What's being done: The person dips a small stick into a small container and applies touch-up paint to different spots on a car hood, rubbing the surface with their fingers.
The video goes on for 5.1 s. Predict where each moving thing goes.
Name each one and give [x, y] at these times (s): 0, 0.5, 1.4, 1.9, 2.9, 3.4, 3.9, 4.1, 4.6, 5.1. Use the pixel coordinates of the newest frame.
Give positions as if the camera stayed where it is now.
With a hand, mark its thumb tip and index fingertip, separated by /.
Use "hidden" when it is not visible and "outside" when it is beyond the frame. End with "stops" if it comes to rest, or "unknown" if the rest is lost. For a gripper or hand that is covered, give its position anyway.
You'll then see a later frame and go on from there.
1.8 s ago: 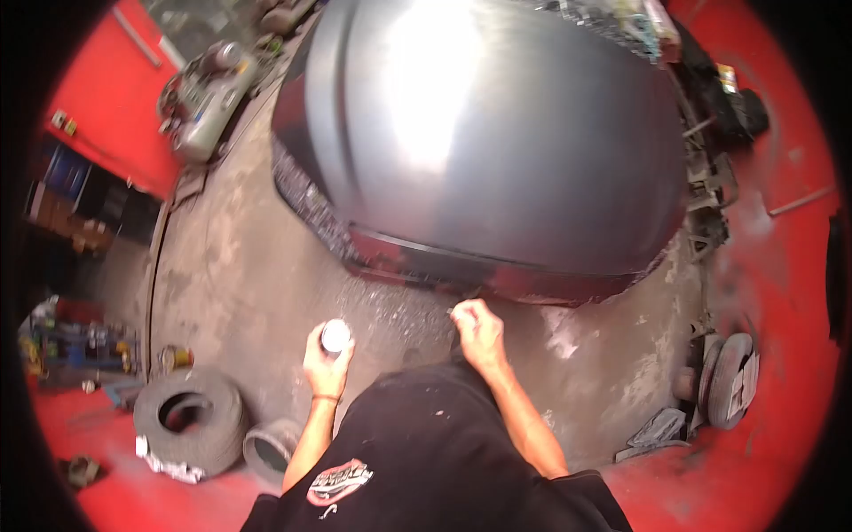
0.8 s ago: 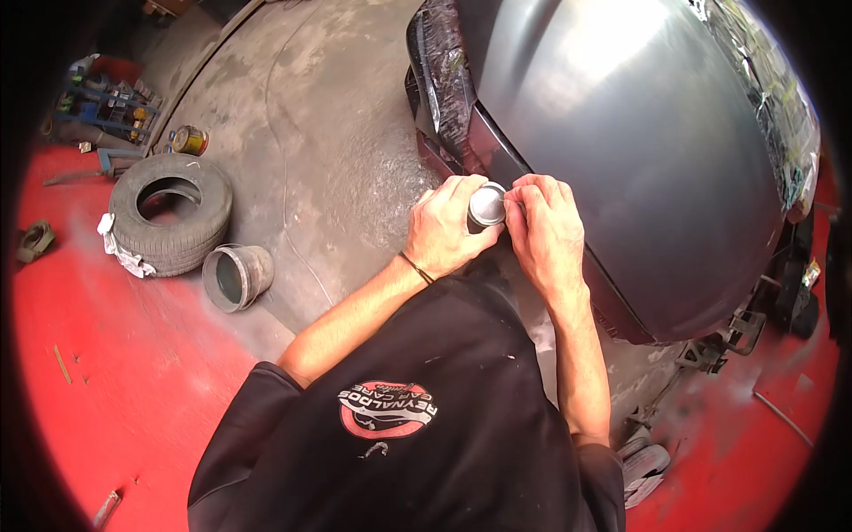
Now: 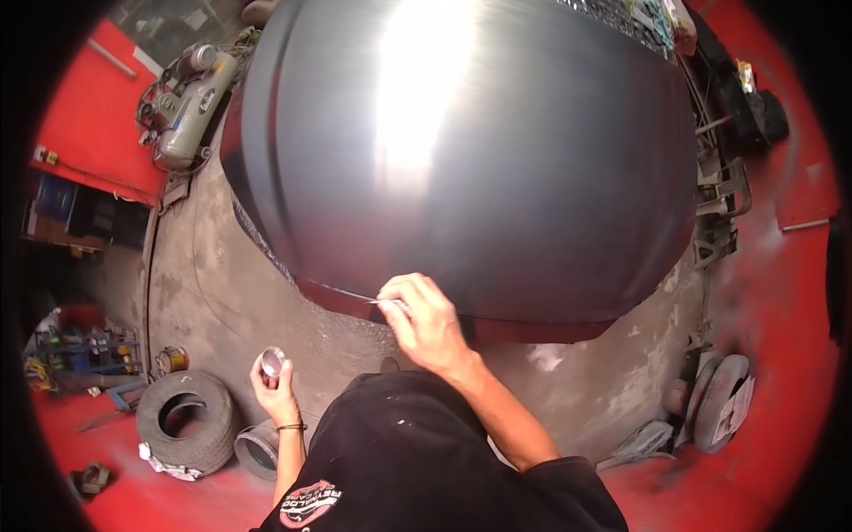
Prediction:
small paint container: [272, 363] [246, 399] [276, 457] [270, 453] stops
small thin applicator stick: [379, 302] [539, 189] [514, 50] [517, 51] [512, 53] stops
left hand: [285, 364]/[262, 355] [252, 385]/[241, 396] [276, 442]/[273, 457] [267, 441]/[265, 455] [269, 436]/[266, 451] [266, 442]/[262, 455] [260, 441]/[256, 456] [262, 443]/[258, 457] stops
right hand: [387, 303]/[389, 296] [548, 193]/[549, 190] [517, 49]/[521, 49] [514, 50]/[521, 51] [516, 48]/[521, 51] [517, 51]/[520, 51] [521, 53]/[522, 42] [519, 54]/[519, 43] [515, 52]/[519, 52] [515, 51]/[519, 51]

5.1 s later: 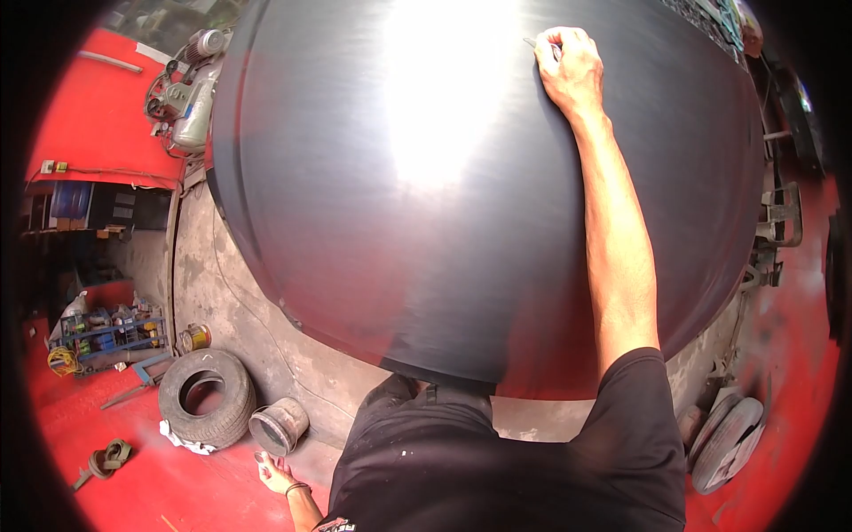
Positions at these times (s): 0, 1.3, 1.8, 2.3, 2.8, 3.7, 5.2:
small paint container: [261, 459] [264, 458] [258, 454] [253, 447] [250, 442] [265, 447] [240, 412]
small thin applicator stick: [530, 43] [534, 40] [508, 82] [472, 142] [427, 221] [427, 222] [435, 214]
left hand: [261, 451]/[261, 460] [264, 450]/[263, 459] [258, 446]/[257, 454] [252, 437]/[253, 443] [242, 431]/[247, 444] [257, 431]/[264, 446] [238, 400]/[243, 413]
right hand: [540, 39]/[547, 39] [537, 39]/[547, 40] [549, 32]/[555, 34] [510, 65]/[513, 63] [436, 221]/[443, 212] [437, 225]/[441, 217] [443, 220]/[448, 210]

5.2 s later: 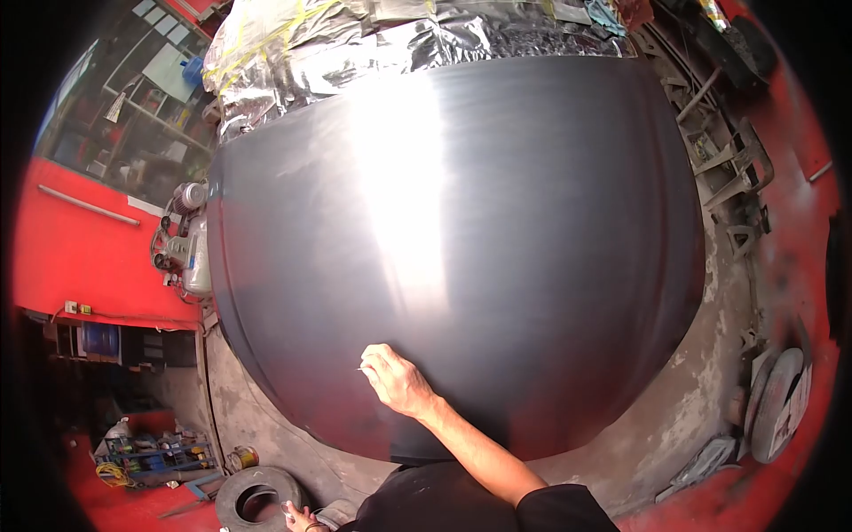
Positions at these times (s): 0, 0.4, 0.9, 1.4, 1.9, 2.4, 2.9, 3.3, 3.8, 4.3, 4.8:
small paint container: [288, 508] [312, 522] outside outside outside outside outside outside outside outside outside
small thin applicator stick: [361, 368] [359, 379] [360, 384] [369, 388] [371, 391] [365, 318] hidden hidden hidden hidden [460, 416]
left hand: [284, 500]/[291, 509] [310, 516]/[311, 523] outside outside outside outside stops
right hand: [368, 370]/[368, 364] [367, 376]/[363, 370] [368, 380]/[365, 378] [374, 387]/[371, 382] [376, 389]/[372, 386] [373, 315]/[372, 314] [402, 168]/[401, 160] [405, 148]/[403, 139] [409, 160]/[404, 152] [406, 181]/[396, 175] [470, 410]/[469, 407]

